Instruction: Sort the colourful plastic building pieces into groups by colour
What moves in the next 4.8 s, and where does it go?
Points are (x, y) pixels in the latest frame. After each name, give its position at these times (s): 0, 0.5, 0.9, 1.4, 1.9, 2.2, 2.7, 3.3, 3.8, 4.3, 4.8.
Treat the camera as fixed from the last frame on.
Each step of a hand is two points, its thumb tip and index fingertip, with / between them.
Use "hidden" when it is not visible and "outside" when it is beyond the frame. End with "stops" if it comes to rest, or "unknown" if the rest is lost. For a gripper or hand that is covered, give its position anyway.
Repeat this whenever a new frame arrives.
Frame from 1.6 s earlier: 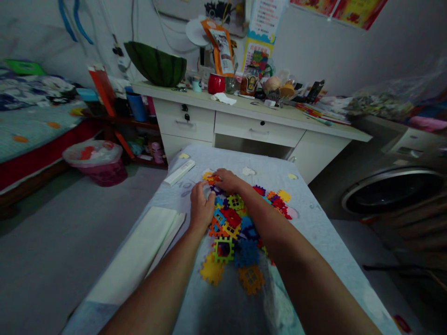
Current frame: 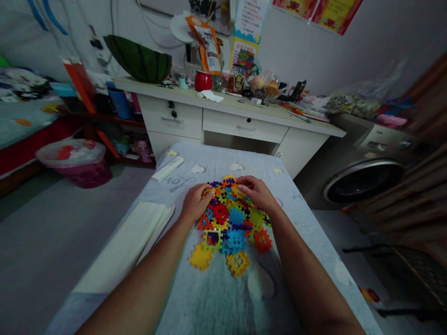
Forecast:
pile of colourful plastic pieces: (232, 220) (231, 219) (231, 220) (228, 220) (230, 220) (232, 218) (232, 217) (229, 215) (231, 207) (233, 206) (232, 200)
left hand: (213, 191)/(213, 189) (214, 192)/(214, 190) (212, 189)/(214, 189) (211, 188)/(214, 190) (212, 189)/(213, 189) (213, 191)/(212, 186) (221, 227)/(216, 190) (209, 267)/(210, 211) (226, 230)/(219, 197) (229, 230)/(222, 201) (234, 249)/(229, 210)
right hand: (241, 185)/(238, 183) (237, 183)/(239, 177) (233, 188)/(226, 180) (225, 175)/(226, 173) (232, 189)/(228, 188) (256, 208)/(256, 189) (251, 212)/(250, 195) (245, 257)/(250, 209) (247, 212)/(248, 204) (236, 282)/(238, 233) (238, 224)/(242, 213)

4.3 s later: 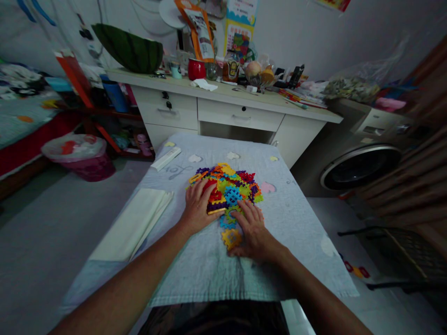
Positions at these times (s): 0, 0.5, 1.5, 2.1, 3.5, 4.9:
left hand: (223, 211)/(216, 185) (228, 227)/(223, 193) (222, 208)/(213, 182) (219, 203)/(213, 184) (204, 174)/(204, 172) (205, 178)/(207, 172)
right hand: (229, 253)/(232, 213) (232, 205)/(235, 196) (232, 184)/(230, 178) (247, 181)/(244, 178) (253, 169)/(251, 167) (228, 167)/(226, 164)

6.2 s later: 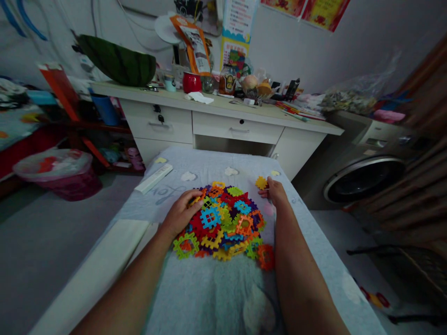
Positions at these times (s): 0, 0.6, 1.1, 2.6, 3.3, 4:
solid yellow plastic piece: (261, 182) (265, 180) (264, 179) (263, 172) stops
right hand: (268, 178)/(263, 183) (265, 184)/(269, 175) (268, 184)/(270, 175) (265, 177)/(267, 175) (270, 176)/(268, 174) (268, 174)/(265, 172)

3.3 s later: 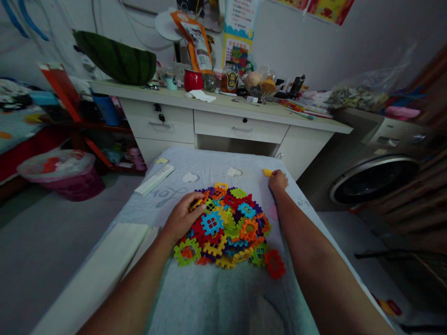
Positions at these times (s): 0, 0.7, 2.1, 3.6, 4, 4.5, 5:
solid green plastic piece: (238, 193) (238, 193) (275, 185) stops
purple plastic window piece: hidden hidden (235, 193) (236, 192) (243, 184) (234, 170) (233, 170)
right hand: (275, 177)/(272, 174) (273, 175)/(270, 173) (281, 181)/(277, 181) (241, 195)/(235, 189) (246, 182)/(247, 180) (240, 174)/(240, 169) (238, 180)/(232, 178)

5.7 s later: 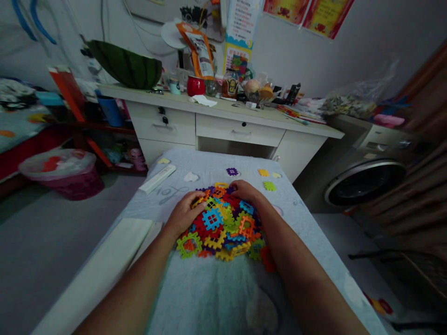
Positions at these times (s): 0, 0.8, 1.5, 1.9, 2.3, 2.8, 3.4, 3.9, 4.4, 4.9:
purple plastic piece: (232, 190) (258, 192) (242, 167) (236, 170) stops
purple plastic piece: hidden (234, 190) (234, 190) (234, 190) (234, 190) (240, 177) (232, 169) stops
yellow plastic frame piece: hidden hidden hidden hidden (224, 184) (224, 184) (224, 184) (228, 182) (238, 188) (272, 170)
right hand: (233, 196)/(229, 191) (260, 188)/(260, 187) (245, 172)/(244, 170) (240, 176)/(238, 175) (236, 198)/(233, 189) (237, 183)/(240, 178) (231, 177)/(228, 173) (230, 186)/(228, 182) (243, 188)/(242, 187) (275, 172)/(273, 172)

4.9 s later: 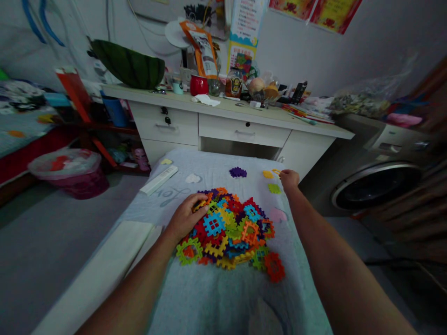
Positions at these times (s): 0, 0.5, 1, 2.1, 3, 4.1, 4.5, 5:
light blue plastic piece: (252, 213) (252, 213) (252, 213) (287, 209) (286, 210) (286, 209) (287, 210) hidden
right hand: (280, 175)/(278, 174) (279, 182)/(276, 179) (258, 216)/(256, 202) (292, 205)/(291, 202) (287, 217)/(286, 201) (282, 214)/(284, 200) (290, 217)/(285, 204) (270, 216)/(265, 207)

